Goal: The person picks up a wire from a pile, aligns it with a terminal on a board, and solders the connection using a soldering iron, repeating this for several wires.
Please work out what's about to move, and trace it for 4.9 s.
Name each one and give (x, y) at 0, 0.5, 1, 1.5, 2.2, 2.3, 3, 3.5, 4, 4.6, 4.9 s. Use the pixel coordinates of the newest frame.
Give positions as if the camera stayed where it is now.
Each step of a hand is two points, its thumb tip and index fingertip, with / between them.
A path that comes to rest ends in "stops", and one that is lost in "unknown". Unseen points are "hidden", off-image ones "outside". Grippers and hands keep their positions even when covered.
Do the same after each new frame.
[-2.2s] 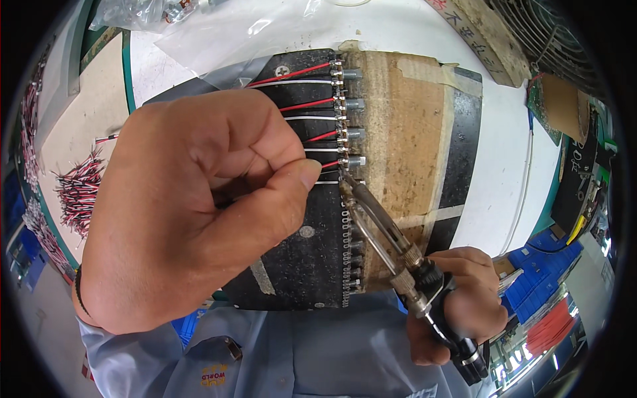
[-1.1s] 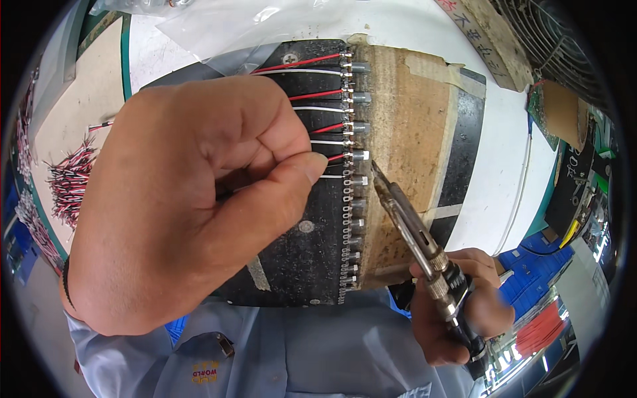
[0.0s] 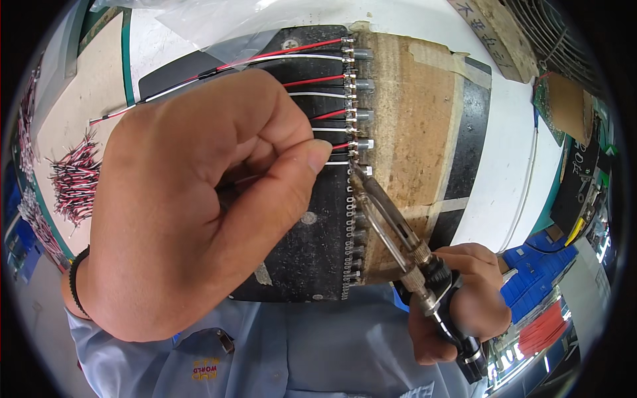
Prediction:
soldering iron with black handle: (430, 277) (439, 277) (483, 248) (504, 253) (359, 373) (346, 363) (429, 284) (500, 249) (425, 285) stops
red, white and black wire: (336, 149) (340, 141) (220, 155) stops
red, white and black wire: hidden hidden hidden (69, 149) (150, 188) (173, 215) (302, 231) (316, 141) (329, 172) (334, 173) (335, 171)
left hand: (305, 153)/(289, 166) (307, 154)/(295, 168) (70, 185)/(53, 160) (53, 187)/(50, 177) (109, 264)/(115, 255) (141, 301)/(146, 289) (304, 304)/(283, 290) (319, 169)/(294, 186) (314, 185)/(292, 196) (316, 177)/(298, 193) (320, 181)/(301, 195)
right hand: (416, 372)/(461, 299) (425, 370)/(468, 299) (464, 338)/(516, 251) (497, 301)/(530, 227) (311, 389)/(377, 311) (286, 371)/(338, 305) (341, 299)/(413, 253) (419, 309)/(507, 234) (409, 367)/(456, 305) (407, 373)/(458, 297) (411, 375)/(455, 306)

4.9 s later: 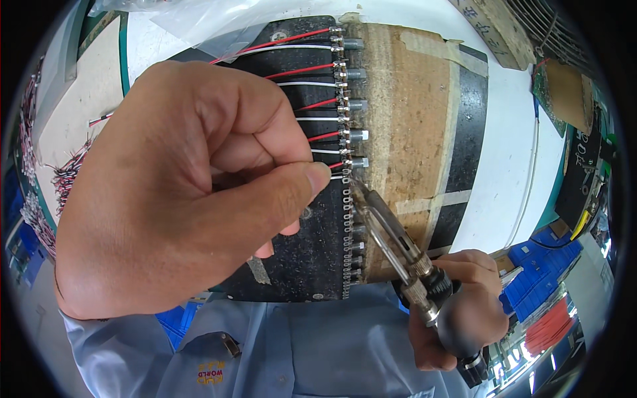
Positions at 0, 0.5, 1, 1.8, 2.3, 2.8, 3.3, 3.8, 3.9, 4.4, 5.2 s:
soldering iron with black handle: (431, 283) (429, 282) (434, 284) (423, 287) (432, 287) (436, 287) (455, 284) (489, 250) (492, 248) (488, 307) (386, 362)
red, white and black wire: (333, 168) (333, 167) (334, 166) (331, 170) (333, 168) (336, 165) (332, 152) (210, 160) stops
red, white and black wire: hidden hidden hidden hidden hidden hidden hidden hidden (63, 164) (46, 170) (72, 181)
left hand: (315, 174)/(295, 189) (317, 169)/(293, 183) (313, 173)/(290, 186) (302, 179)/(285, 193) (302, 178)/(289, 192) (311, 176)/(299, 191) (296, 188)/(280, 180) (73, 178)/(69, 165) (60, 181)/(55, 168) (42, 178)/(37, 162) (74, 189)/(72, 174)
right hand: (415, 377)/(460, 303) (413, 373)/(453, 300) (416, 378)/(462, 302) (413, 381)/(451, 304) (422, 377)/(461, 308) (418, 378)/(464, 308) (433, 354)/(484, 285) (491, 310)/(514, 230) (497, 303)/(519, 227) (465, 374)/(525, 272) outside/(443, 332)

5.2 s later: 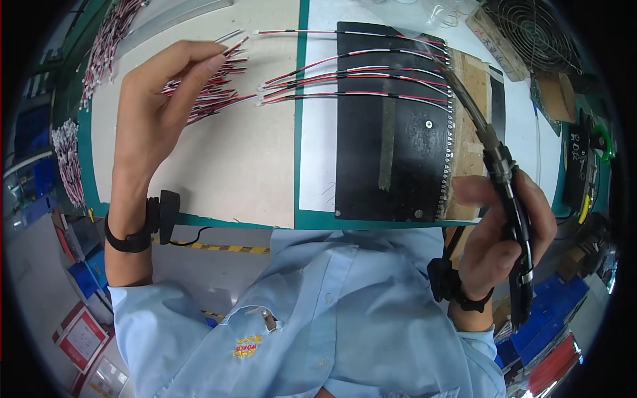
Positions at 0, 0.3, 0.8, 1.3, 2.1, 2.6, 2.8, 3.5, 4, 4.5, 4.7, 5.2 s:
soldering iron with black handle: (503, 179) (528, 178) (510, 191) (494, 178) (491, 193) (487, 193) (490, 189) (492, 174) (492, 161) (512, 180) (497, 204) (491, 204)
red, white and black wire: (214, 62) (207, 67) (339, 119) (435, 179) (440, 197) (436, 215) (442, 213) (447, 184) (450, 162) (438, 118) (438, 123) (437, 124)
left hand: (213, 67)/(216, 58) (201, 78)/(200, 71) (328, 120)/(313, 120) (429, 182)/(418, 177) (424, 200)/(417, 199) (431, 211)/(420, 212) (430, 217)/(420, 213) (435, 193)/(418, 186) (455, 155)/(434, 160) (434, 117)/(421, 124) (433, 123)/(420, 127) (432, 127)/(423, 128)
right hand: (514, 257)/(519, 165) (537, 253)/(542, 165) (471, 234)/(499, 156) (445, 191)/(487, 148) (447, 207)/(488, 179) (443, 216)/(473, 193) (447, 213)/(485, 191) (450, 194)/(491, 153) (457, 176)/(490, 152) (521, 245)/(523, 183) (511, 270)/(521, 201) (508, 269)/(517, 203)

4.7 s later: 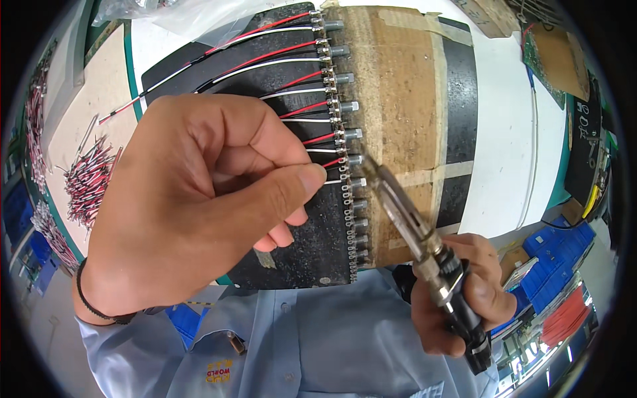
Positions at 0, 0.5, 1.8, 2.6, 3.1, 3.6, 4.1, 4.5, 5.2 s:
soldering iron with black handle: (442, 273) (433, 270) (444, 271) (431, 272) (444, 272) (428, 275) (428, 273) (437, 273) (482, 248)
red, white and black wire: (329, 166) (331, 174) (334, 173) (334, 175) (334, 175) (331, 170) (333, 170) (337, 170) (330, 141)
left hand: (315, 172)/(297, 183) (314, 181)/(297, 190) (316, 175)/(303, 190) (308, 175)/(294, 191) (310, 176)/(297, 191) (304, 182)/(289, 188) (301, 182)/(286, 189) (305, 177)/(292, 183) (248, 197)/(238, 177)
right hand: (437, 364)/(478, 283) (429, 365)/(468, 286) (444, 367)/(476, 287) (437, 360)/(470, 283) (450, 358)/(479, 281) (434, 359)/(467, 291) (435, 360)/(467, 290) (443, 355)/(471, 289) (467, 313)/(514, 222)

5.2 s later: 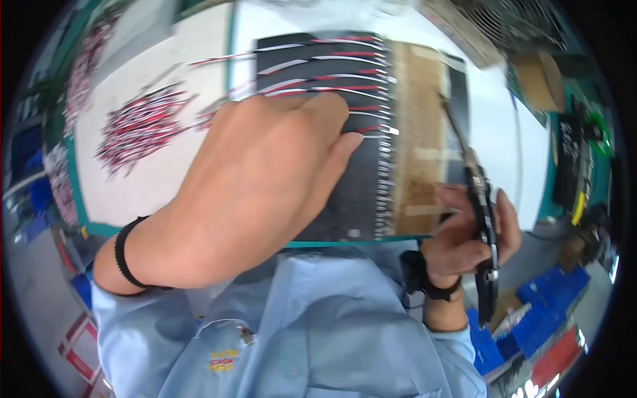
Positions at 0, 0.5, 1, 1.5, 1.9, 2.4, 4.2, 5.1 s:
soldering iron with black handle: (480, 204) (487, 196) (493, 185) (499, 187) (429, 221) (430, 211) (488, 181) (443, 232)
red, white and black wire: (366, 130) (298, 143) stops
red, white and black wire: hidden hidden hidden (146, 89) (237, 195) (351, 228) (373, 147) (370, 154)
left hand: (314, 139)/(309, 125) (108, 128)/(110, 118) (103, 107)/(106, 93) (136, 102)/(138, 92) (220, 201)/(217, 203) (332, 226)/(328, 230) (366, 147)/(352, 157) (355, 156)/(342, 165)
right hand: (476, 258)/(502, 189) (496, 238)/(506, 184) (513, 240)/(509, 180) (511, 259)/(517, 187) (372, 257)/(411, 186) (373, 237)/(418, 192) (460, 244)/(502, 179) (454, 312)/(472, 232)

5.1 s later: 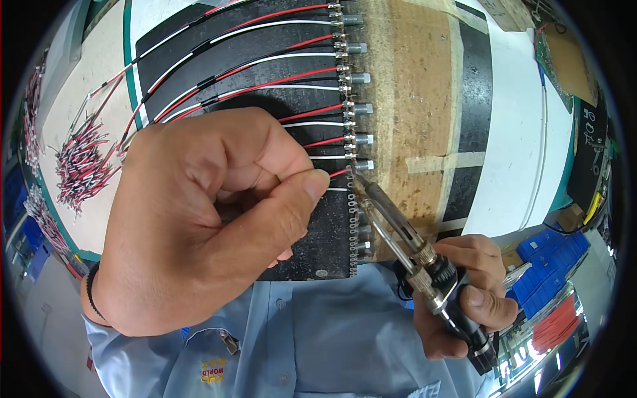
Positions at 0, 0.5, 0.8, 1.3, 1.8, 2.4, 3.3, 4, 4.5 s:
right hand: (433, 373)/(474, 294) (441, 369)/(479, 296) (446, 368)/(480, 297) (453, 367)/(481, 299) (442, 367)/(470, 296) (451, 365)/(478, 297) (447, 368)/(474, 302) (439, 370)/(467, 302) (448, 367)/(476, 302)

